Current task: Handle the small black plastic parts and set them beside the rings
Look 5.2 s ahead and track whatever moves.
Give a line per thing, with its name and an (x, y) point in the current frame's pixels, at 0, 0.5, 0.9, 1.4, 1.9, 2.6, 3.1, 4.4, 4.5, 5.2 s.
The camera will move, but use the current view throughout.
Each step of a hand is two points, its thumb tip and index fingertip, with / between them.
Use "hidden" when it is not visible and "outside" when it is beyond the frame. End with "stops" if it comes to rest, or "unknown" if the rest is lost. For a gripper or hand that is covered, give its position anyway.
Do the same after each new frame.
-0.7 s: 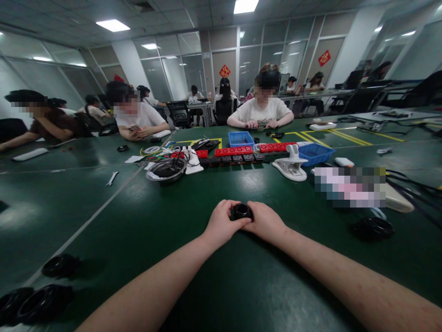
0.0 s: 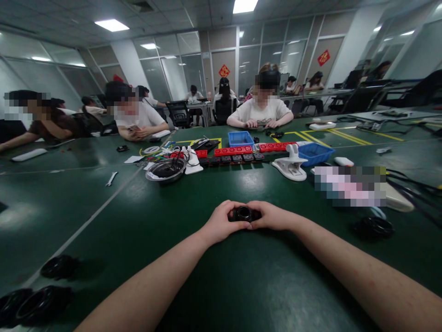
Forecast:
black threaded plastic fitting: (242, 216) (241, 215) (241, 215) (240, 214) (238, 214) (237, 213) (231, 208) (229, 206) (229, 207) (230, 246)
black plastic ring nut: (245, 213) (245, 213) (245, 212) (243, 211) (243, 209) (256, 191) (253, 198) (253, 205) stops
left hand: (250, 226)/(247, 208) (250, 226)/(248, 208) (250, 224)/(244, 207) (247, 222)/(241, 206) (249, 229)/(242, 204) (245, 223)/(238, 210) (238, 215)/(231, 204) (240, 215)/(229, 201) (240, 214)/(230, 202) (241, 270)/(229, 250)
right hand: (249, 229)/(242, 218) (249, 229)/(241, 217) (245, 229)/(246, 217) (240, 230)/(246, 216) (239, 221)/(242, 205) (255, 194)/(254, 183) (252, 204)/(253, 195) (261, 189)/(259, 185) (263, 190)/(260, 186) (243, 262)/(250, 228)

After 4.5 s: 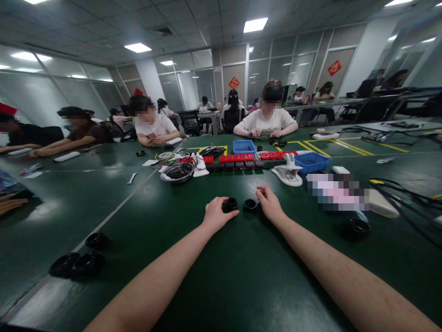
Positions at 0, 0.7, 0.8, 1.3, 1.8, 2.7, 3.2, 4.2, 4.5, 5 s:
black threaded plastic fitting: (229, 206) (226, 240) (237, 243) (279, 271) (323, 258) (391, 238) stops
black plastic ring nut: (251, 205) (251, 205) (251, 205) (251, 205) (251, 205) (251, 205) (246, 202) (368, 221) outside (428, 233)
left hand: (238, 211)/(230, 201) (234, 253)/(226, 238) (240, 254)/(231, 241) (245, 268)/(238, 235) (246, 265)/(240, 236) (245, 257)/(241, 233) (245, 257)/(240, 228) unknown
right hand: (258, 191)/(257, 188) (236, 247)/(244, 222) (232, 248)/(242, 223) (273, 276)/(276, 241) unknown

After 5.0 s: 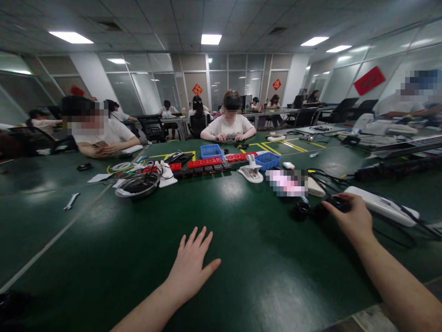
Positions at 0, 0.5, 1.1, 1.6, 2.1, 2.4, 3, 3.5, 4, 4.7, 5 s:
black plastic ring nut: (339, 204) (323, 207) stops
black plastic fitting with ring: outside outside outside outside outside outside outside (160, 273) (203, 223) (205, 220) (206, 220)
right hand: (326, 203)/(339, 196) (315, 211)/(318, 199) (277, 233)/(276, 233) (193, 238)/(203, 247) (195, 242)/(203, 249) (194, 244)/(198, 249) (194, 246)/(199, 249) (198, 246)/(200, 249) (230, 195)/(226, 200) (212, 231)/(205, 222) (210, 233)/(210, 222)

